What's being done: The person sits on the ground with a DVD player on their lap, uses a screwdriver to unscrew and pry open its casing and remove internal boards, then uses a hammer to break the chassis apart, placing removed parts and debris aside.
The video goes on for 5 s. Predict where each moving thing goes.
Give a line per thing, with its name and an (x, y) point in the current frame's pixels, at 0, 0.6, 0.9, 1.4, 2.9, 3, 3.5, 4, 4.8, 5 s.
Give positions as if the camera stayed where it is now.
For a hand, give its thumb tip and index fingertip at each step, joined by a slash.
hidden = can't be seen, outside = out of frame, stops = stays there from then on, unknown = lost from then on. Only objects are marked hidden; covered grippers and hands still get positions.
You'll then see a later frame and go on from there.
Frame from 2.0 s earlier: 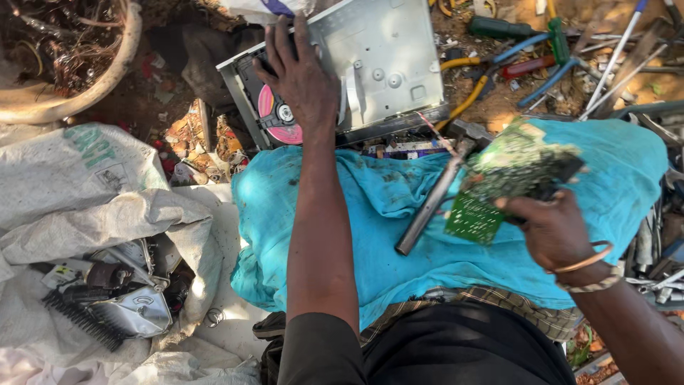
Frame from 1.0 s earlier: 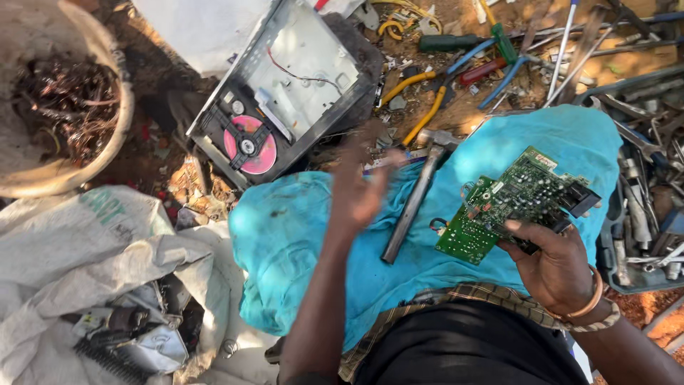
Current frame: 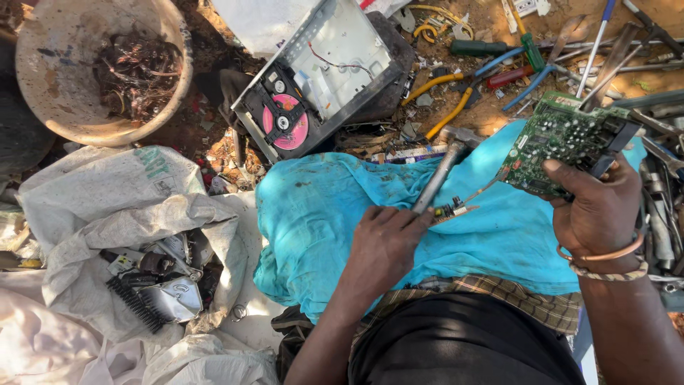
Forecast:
open metal DVD player chassis with pink disc: (315, 83) (315, 83) (315, 83) (315, 83) (358, 85) (367, 84) (353, 74) (328, 78) (329, 82) (334, 82)
green circuit boards: (558, 150) (467, 165) (448, 203) hidden hidden hidden hidden hidden hidden hidden
blue-handled cutting pliers: (526, 67) (526, 67) (526, 67) (526, 67) (526, 67) (526, 67) (526, 67) (526, 67) (526, 67) (538, 59)
thin red and black wire: (340, 64) (340, 64) (340, 64) (340, 64) hidden hidden hidden hidden (374, 79) (369, 84)
left hand: (416, 233)/(429, 212) (437, 213)/(419, 182) (404, 248)/(390, 211) (326, 219)/(313, 203) (328, 79)/(294, 64) (337, 73)/(303, 53) (407, 104)/(396, 87) (383, 138)/(374, 135) (371, 127)/(364, 121) (370, 122)/(362, 116)
right hand: (549, 166)/(563, 152) (479, 182)/(463, 158) (446, 234)/(451, 210) outside (431, 89)/(437, 84) (440, 86)/(447, 86) (430, 99)/(429, 110) (402, 138)/(399, 144) (500, 93)/(540, 67) (536, 51)/(572, 34)

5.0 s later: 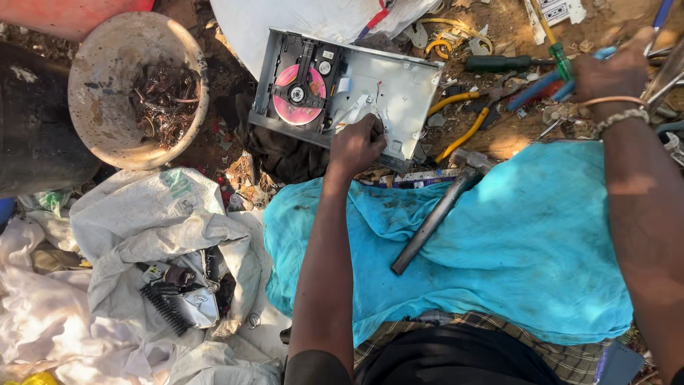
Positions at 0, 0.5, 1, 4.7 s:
open metal DVD player chassis with pink disc: (346, 98) (348, 99) (348, 105) (363, 88)
blue-handled cutting pliers: (566, 77) (568, 57) (464, 111) hidden
left hand: (384, 137)/(376, 130) (387, 136)/(379, 134) (388, 132)/(384, 133) (190, 355)/(183, 360)
right hand: (573, 59)/(620, 37) (554, 89)/(560, 37) (510, 125)/(479, 91) (546, 60)/(579, 33)

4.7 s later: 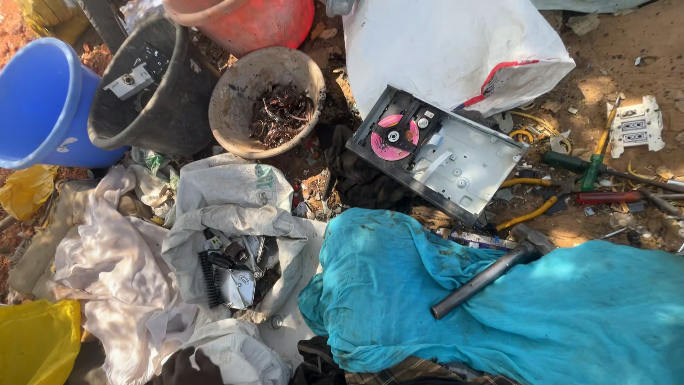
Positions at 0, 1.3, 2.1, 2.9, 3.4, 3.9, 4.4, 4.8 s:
open metal DVD player chassis with pink disc: (436, 153) (445, 148) (439, 126) (416, 133) (388, 144) (363, 159) (357, 168) (370, 163)
metal-handled hammer: (486, 278) (486, 278) (479, 282) (481, 279) (475, 267) stops
left hand: (206, 333)/(197, 335) (349, 147)/(348, 140) (343, 138)/(344, 128) (334, 139)/(334, 129) (303, 154)/(294, 139) (279, 165)/(269, 145) (281, 165)/(269, 150) (282, 159)/(289, 150)
right hand: (617, 175)/(653, 162) (531, 174)/(532, 158) (500, 265)/(534, 242) (491, 286)/(510, 261) (575, 209)/(591, 186) (544, 222)/(570, 196) (538, 228)/(560, 198) (549, 222)/(579, 187)

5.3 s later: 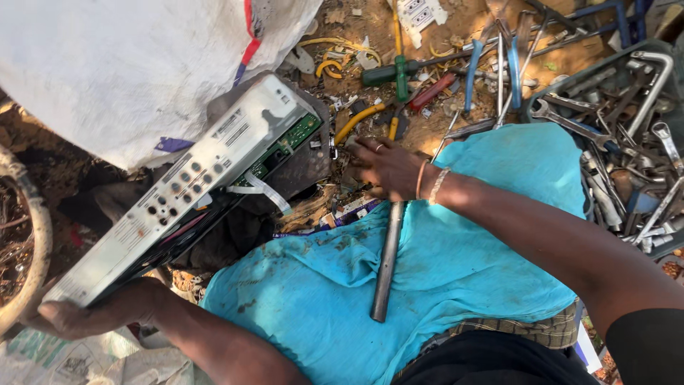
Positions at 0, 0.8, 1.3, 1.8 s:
open metal DVD player chassis with pink disc: (187, 192) (187, 187) (204, 171) (228, 155)
left hand: (53, 311)/(30, 284) (48, 309)/(11, 292) (53, 302)/(37, 275) (118, 231)/(121, 218)
right hand: (371, 191)/(347, 164) (373, 190)/(357, 179) (374, 170)/(359, 165) (407, 159)/(410, 135)

